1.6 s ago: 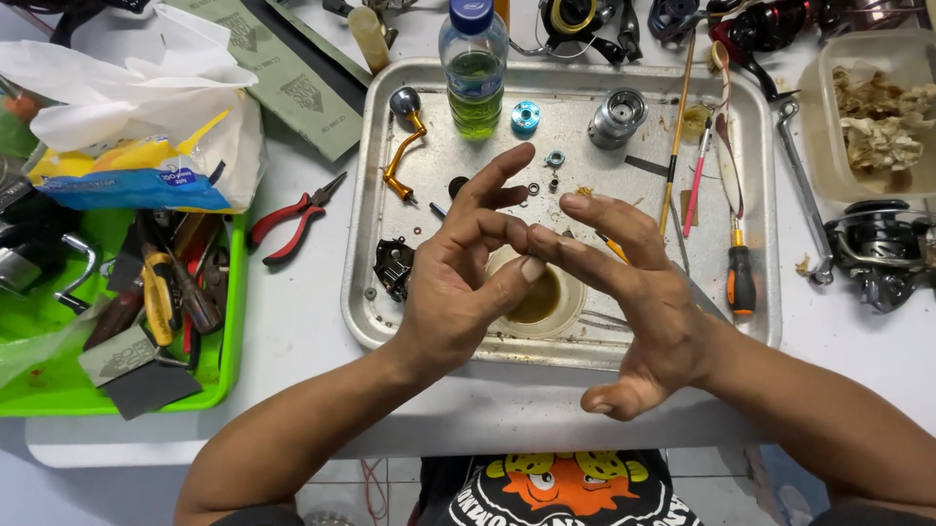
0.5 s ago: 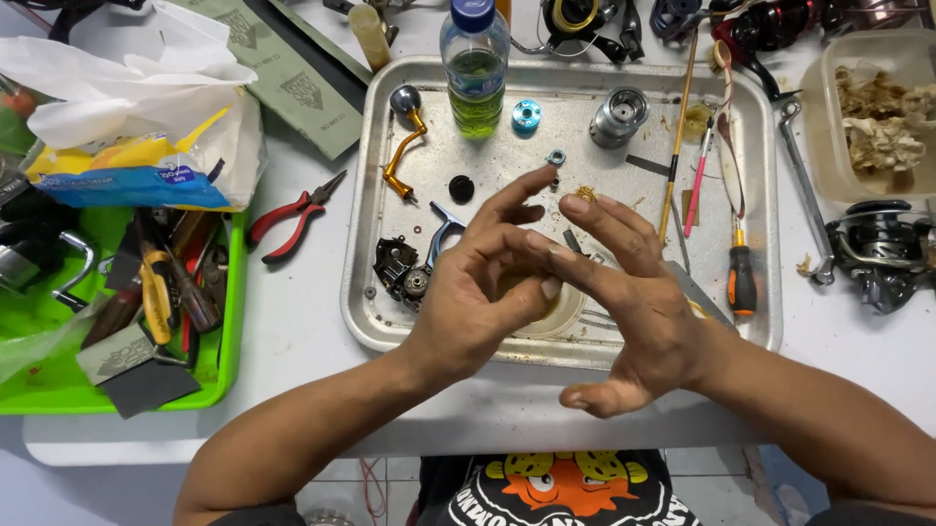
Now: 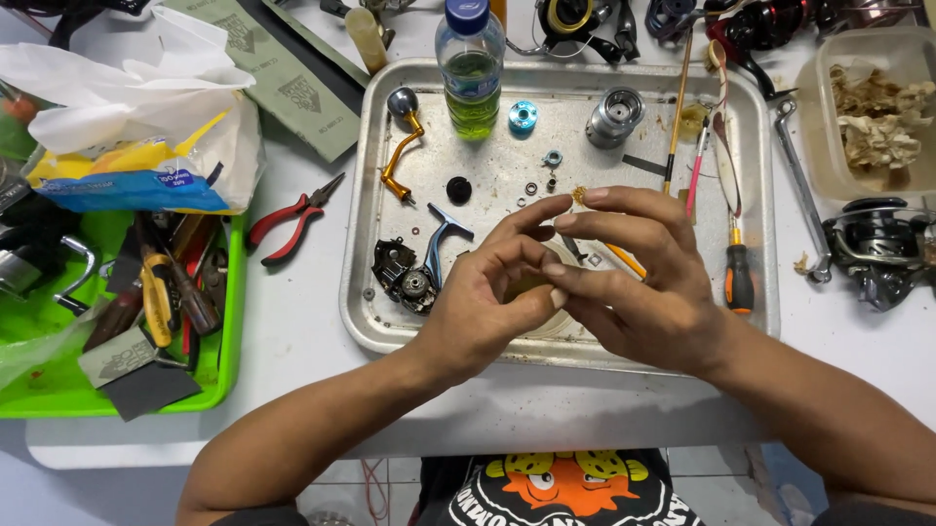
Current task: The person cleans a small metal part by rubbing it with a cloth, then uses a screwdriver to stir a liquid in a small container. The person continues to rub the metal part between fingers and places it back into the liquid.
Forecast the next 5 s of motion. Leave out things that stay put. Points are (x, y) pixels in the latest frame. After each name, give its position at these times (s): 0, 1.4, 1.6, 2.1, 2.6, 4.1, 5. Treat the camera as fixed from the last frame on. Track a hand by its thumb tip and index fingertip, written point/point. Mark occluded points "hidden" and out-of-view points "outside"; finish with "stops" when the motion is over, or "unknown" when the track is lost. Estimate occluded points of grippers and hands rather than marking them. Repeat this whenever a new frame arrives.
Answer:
right hand: (552, 289)/(552, 268) (550, 274)/(538, 253) (546, 284)/(561, 268) (555, 270)/(540, 254) (543, 279)/(560, 270) (553, 277)/(542, 259) (560, 277)/(540, 256)

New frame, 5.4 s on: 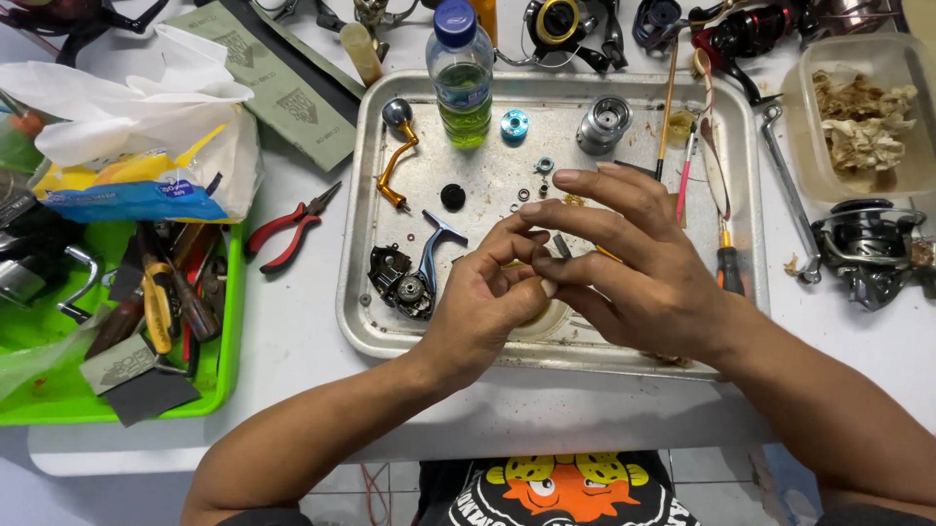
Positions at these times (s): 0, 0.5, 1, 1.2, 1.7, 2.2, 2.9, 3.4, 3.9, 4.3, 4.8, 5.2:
small metal ball bearing: hidden hidden hidden (514, 244) (515, 240) hidden hidden hidden (507, 229) (532, 256) (563, 289) (554, 285)
left hand: (554, 285)/(554, 274) (518, 255)/(524, 240) (538, 275)/(547, 260) (519, 252)/(514, 244) (518, 250)/(511, 240) (536, 270)/(549, 250) (540, 272)/(547, 256) (522, 255)/(522, 243) (506, 241)/(502, 233) (548, 283)/(545, 276) (564, 295)/(565, 289) (552, 292)/(558, 285)
right hand: (543, 280)/(545, 270) (556, 322)/(528, 239) (559, 342)/(567, 242) (561, 345)/(559, 243) (563, 344)/(543, 242) (559, 346)/(541, 241) (555, 353)/(541, 243) (557, 354)/(541, 242) (554, 347)/(542, 247) (554, 278)/(546, 254) (556, 287)/(561, 278) (554, 297)/(552, 269)

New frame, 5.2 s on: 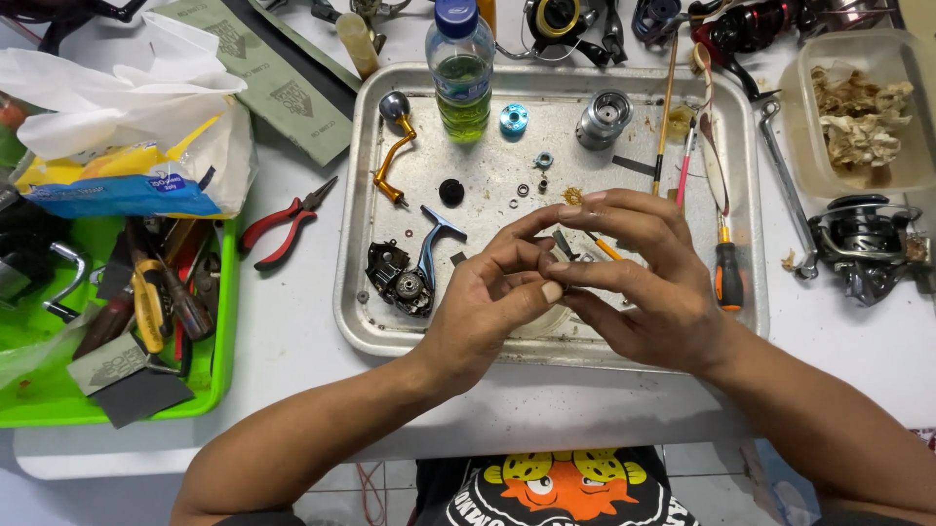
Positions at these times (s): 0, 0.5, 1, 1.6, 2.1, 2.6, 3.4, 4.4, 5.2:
left hand: (554, 288)/(560, 281) (558, 306)/(553, 292) (531, 276)/(525, 272) (526, 273)/(521, 265) (539, 282)/(544, 269) (544, 281)/(542, 272) (547, 284)/(556, 267) (527, 272)/(527, 260) (553, 291)/(551, 285)
right hand: (556, 293)/(554, 264) (559, 306)/(568, 276) (543, 304)/(539, 256) (535, 320)/(532, 250) (527, 333)/(522, 255) (536, 335)/(526, 253) (535, 333)/(526, 249) (539, 318)/(533, 246) (551, 283)/(551, 274)

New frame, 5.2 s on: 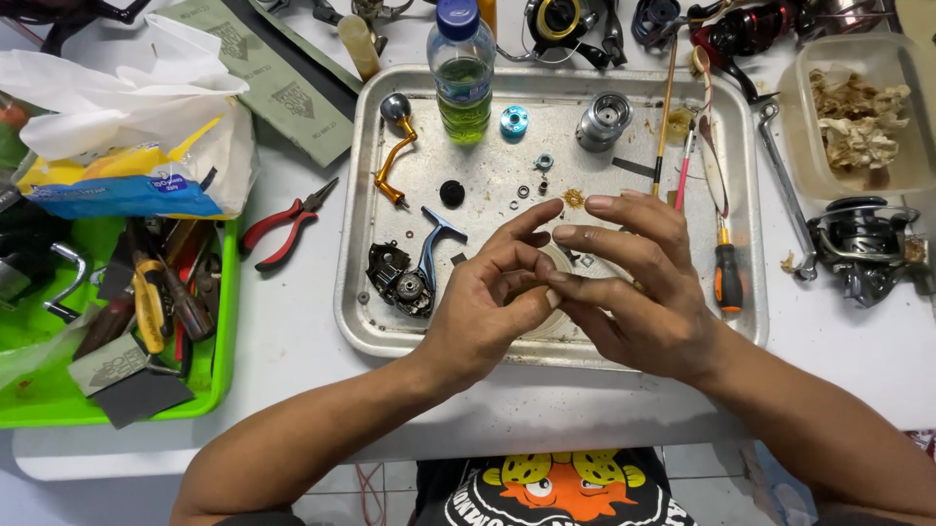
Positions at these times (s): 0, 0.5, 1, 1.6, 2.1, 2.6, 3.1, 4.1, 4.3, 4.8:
small metal ball bearing: (554, 286) (559, 287) (553, 276) (541, 275) (550, 260) (548, 258) (546, 256) (548, 256) (548, 256) (558, 261)
left hand: (554, 293)/(552, 287) (557, 294)/(554, 290) (550, 284)/(546, 281) (542, 281)/(546, 276) (550, 267)/(545, 263) (549, 258)/(551, 255) (544, 261)/(543, 257) (545, 253)/(542, 257) (548, 263)/(543, 261) (555, 268)/(556, 259)
right hand: (553, 285)/(552, 276) (551, 292)/(569, 281) (546, 277)/(552, 262) (538, 280)/(550, 276) (532, 257)/(560, 261) (535, 253)/(527, 231) (539, 261)/(535, 250) (538, 259)/(530, 238) (530, 253)/(554, 254) (542, 265)/(557, 248)

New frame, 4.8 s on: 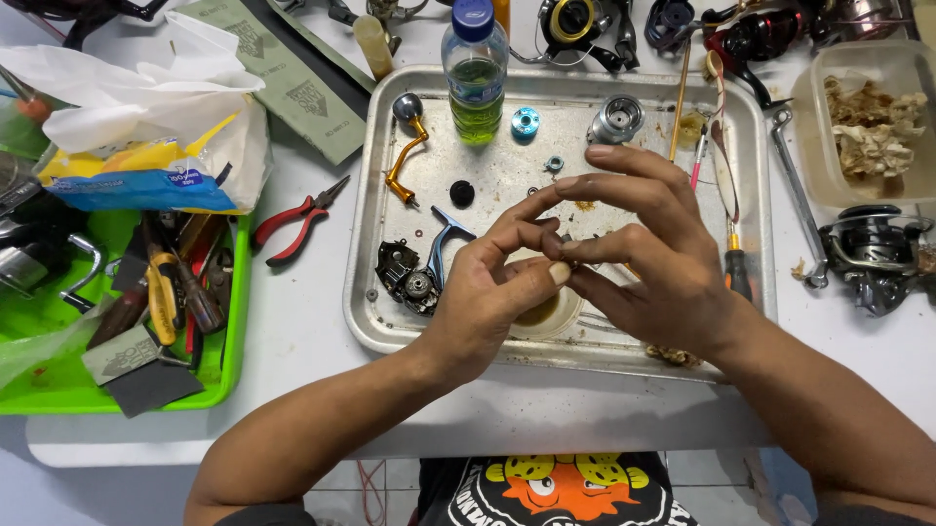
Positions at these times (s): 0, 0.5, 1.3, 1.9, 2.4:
small metal ball bearing: (565, 262) (581, 302) (575, 315) (548, 253) (546, 242)
left hand: (562, 269)/(563, 260) (563, 298)/(590, 288) (562, 317)/(581, 301) (542, 269)/(551, 243) (543, 255)/(549, 235)
right hand: (548, 266)/(564, 249) (560, 327)/(580, 281) (568, 329)/(576, 290) (606, 239)/(626, 190) (630, 218)/(634, 185)

